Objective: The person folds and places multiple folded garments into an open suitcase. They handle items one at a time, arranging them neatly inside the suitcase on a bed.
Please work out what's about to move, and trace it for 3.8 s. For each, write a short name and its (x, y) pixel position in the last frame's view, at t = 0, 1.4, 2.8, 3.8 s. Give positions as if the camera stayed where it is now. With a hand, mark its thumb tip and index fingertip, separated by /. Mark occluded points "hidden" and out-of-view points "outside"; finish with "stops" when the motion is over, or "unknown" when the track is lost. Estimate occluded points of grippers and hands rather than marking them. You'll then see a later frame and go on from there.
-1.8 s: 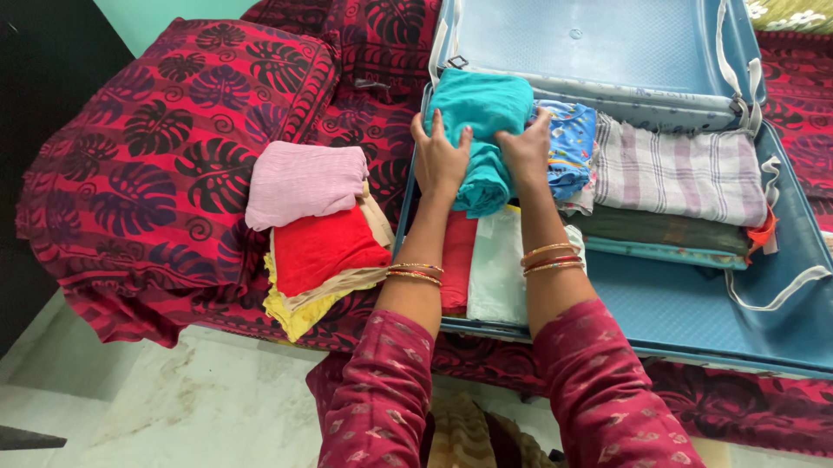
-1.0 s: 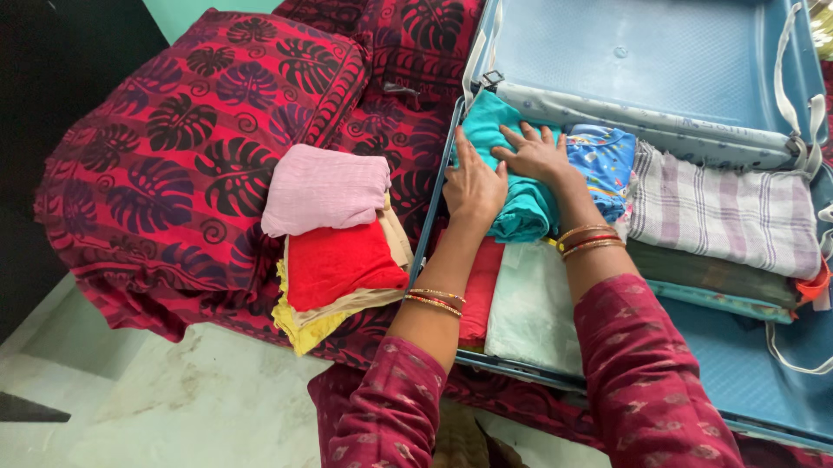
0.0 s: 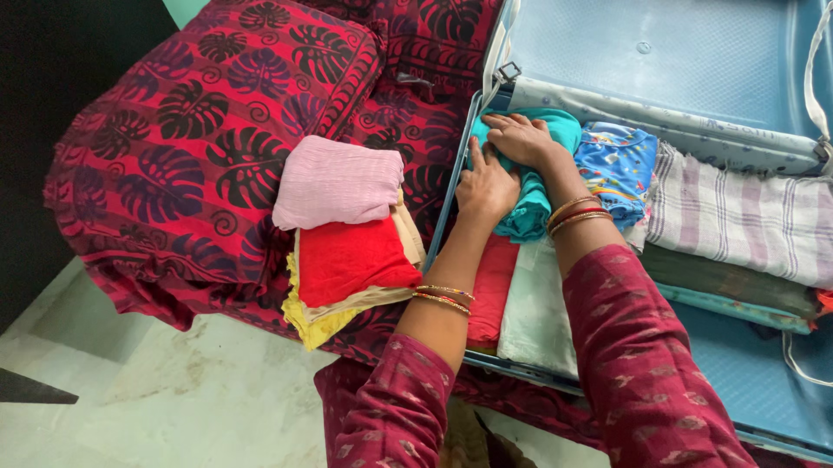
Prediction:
left hand: (516, 168)/(482, 138) (523, 162)/(509, 143) (531, 177)/(486, 208) (527, 184)/(508, 175)
right hand: (493, 142)/(485, 121) (531, 244)/(531, 178) (541, 206)/(536, 190) (526, 238)/(526, 210)

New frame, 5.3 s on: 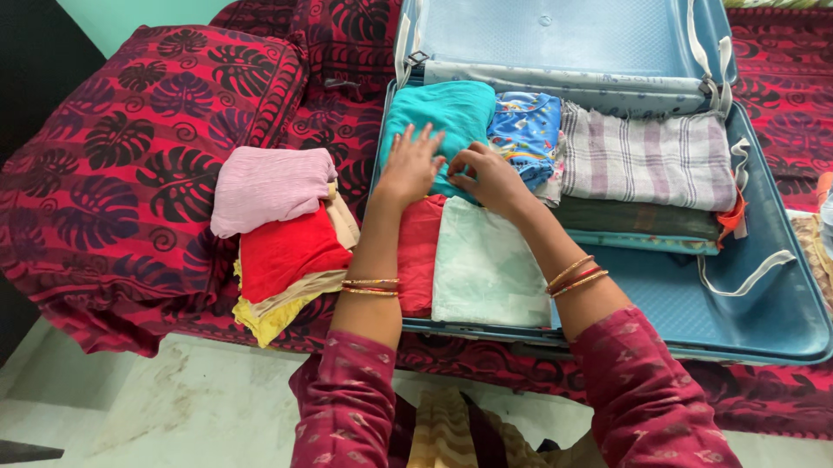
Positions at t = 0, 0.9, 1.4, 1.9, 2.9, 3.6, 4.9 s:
left hand: (440, 158)/(442, 131) (442, 144)/(441, 119) (474, 199)/(474, 195) (473, 199)/(474, 198) (463, 164)/(464, 161) (463, 191)/(443, 134) (475, 135)/(454, 92)
right hand: (450, 184)/(452, 174) (488, 150)/(490, 128) (496, 123)/(502, 104) (488, 90)/(498, 79) (477, 178)/(495, 164) (465, 191)/(486, 158) (461, 192)/(430, 191)

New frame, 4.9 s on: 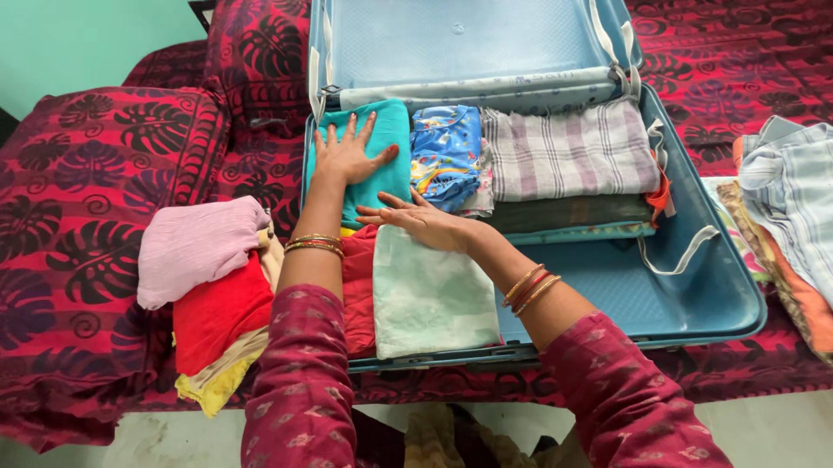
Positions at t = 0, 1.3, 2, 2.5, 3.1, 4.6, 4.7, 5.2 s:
light pink folded garment: (202, 246) (202, 246) (202, 246) (202, 246) (202, 246) (207, 234) (209, 235) (225, 227)
left hand: (399, 153)/(372, 113) (377, 199)/(370, 168) (353, 236)/(351, 211) (345, 238)/(316, 191) (301, 240)/(281, 211) (216, 263)/(215, 226) (218, 264)/(210, 227) (221, 231)/(210, 204)
right hand: (382, 219)/(357, 221) (375, 244)/(366, 220) (370, 246)/(356, 219) (346, 202)/(353, 194) (295, 211)/(276, 201) (281, 250)/(254, 240) (282, 251)/(256, 239) (265, 246)/(253, 208)

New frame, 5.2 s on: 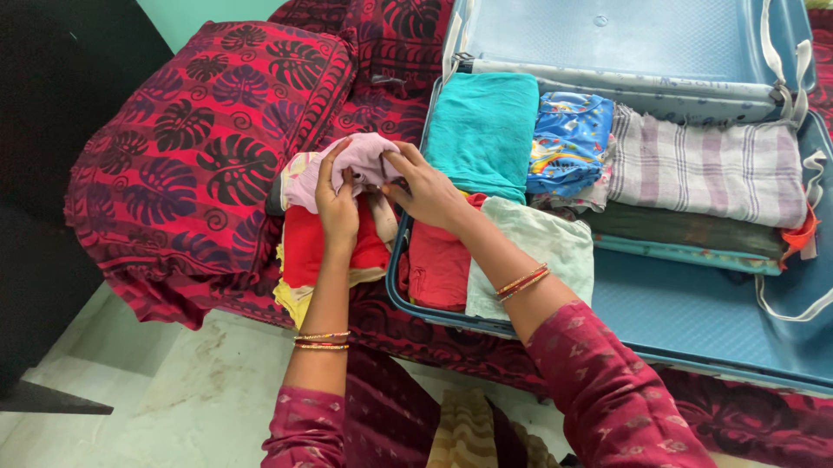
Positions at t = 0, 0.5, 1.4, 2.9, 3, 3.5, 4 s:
light pink folded garment: (349, 166) (374, 159) (434, 123) (605, 97) (609, 99) (580, 132) (584, 134)
left hand: (350, 168)/(349, 141) (394, 134)/(377, 105) (414, 162)/(367, 156) (576, 90)/(551, 53) (578, 91)/(551, 59) (547, 125)/(545, 69) (552, 122)/(554, 65)
right hand: (385, 191)/(384, 153) (409, 154)/(408, 129) (468, 119)/(473, 98) (630, 113)/(646, 89) (647, 107)/(648, 96) (682, 99)/(651, 145) (612, 138)/(641, 118)

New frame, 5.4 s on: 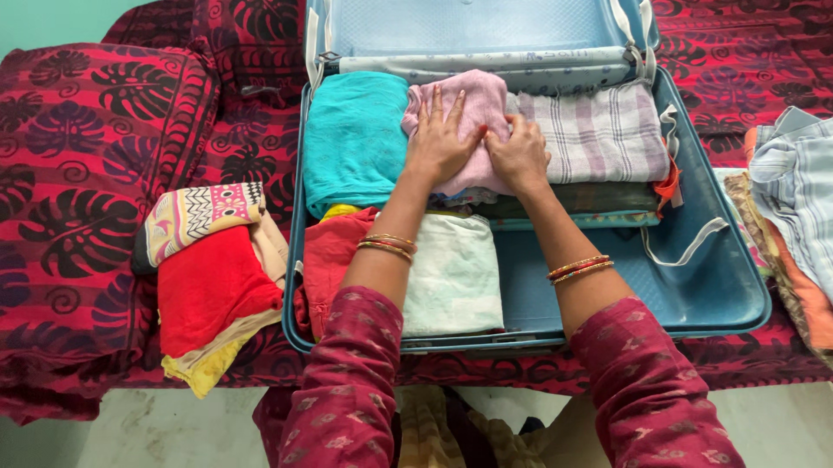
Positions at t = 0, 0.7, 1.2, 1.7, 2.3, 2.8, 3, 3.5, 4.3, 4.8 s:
left hand: (483, 128)/(458, 92) (466, 133)/(450, 80) (455, 113)/(434, 85) (455, 117)/(433, 93) (457, 124)/(450, 92) (458, 124)/(450, 99) (458, 124)/(451, 99) (458, 125)/(451, 98) (467, 123)/(456, 103) (478, 130)/(463, 102)
right hand: (487, 135)/(507, 116) (485, 141)/(490, 86) (473, 124)/(486, 84) (471, 125)/(476, 105) (467, 136)/(473, 98) (462, 133)/(469, 99) (463, 129)/(470, 100) (467, 136)/(473, 106) (460, 196)/(478, 128) (474, 206)/(480, 129)

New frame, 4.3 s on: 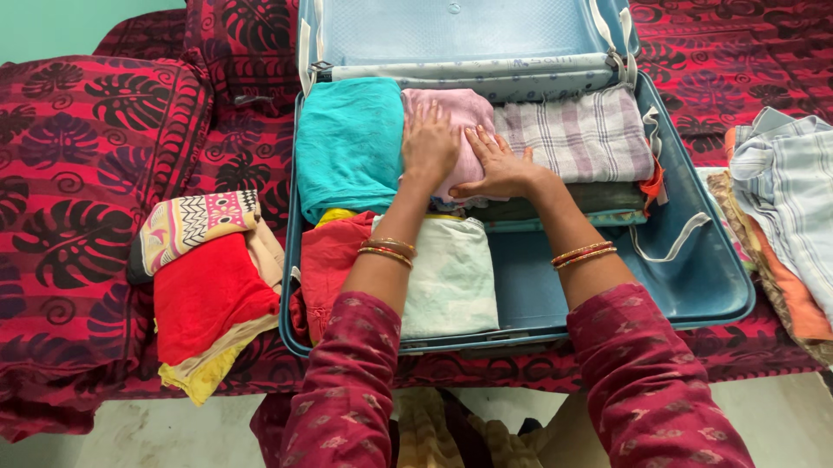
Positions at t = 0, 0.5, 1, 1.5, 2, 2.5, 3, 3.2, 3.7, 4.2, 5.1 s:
left hand: (461, 126)/(449, 106) (471, 134)/(456, 106) (471, 137)/(458, 107) (472, 139)/(457, 108) (470, 138)/(456, 107) (470, 140)/(454, 109) (470, 140)/(453, 108) (465, 142)/(453, 109) stops
right hand: (455, 200)/(471, 131) (469, 210)/(474, 132) (481, 192)/(477, 135) (480, 204)/(475, 134) (454, 194)/(476, 131) (453, 200)/(476, 131) (461, 135)/(473, 100) (457, 133)/(464, 98) (464, 137)/(464, 106) (463, 136)/(463, 105) (461, 149)/(471, 135)

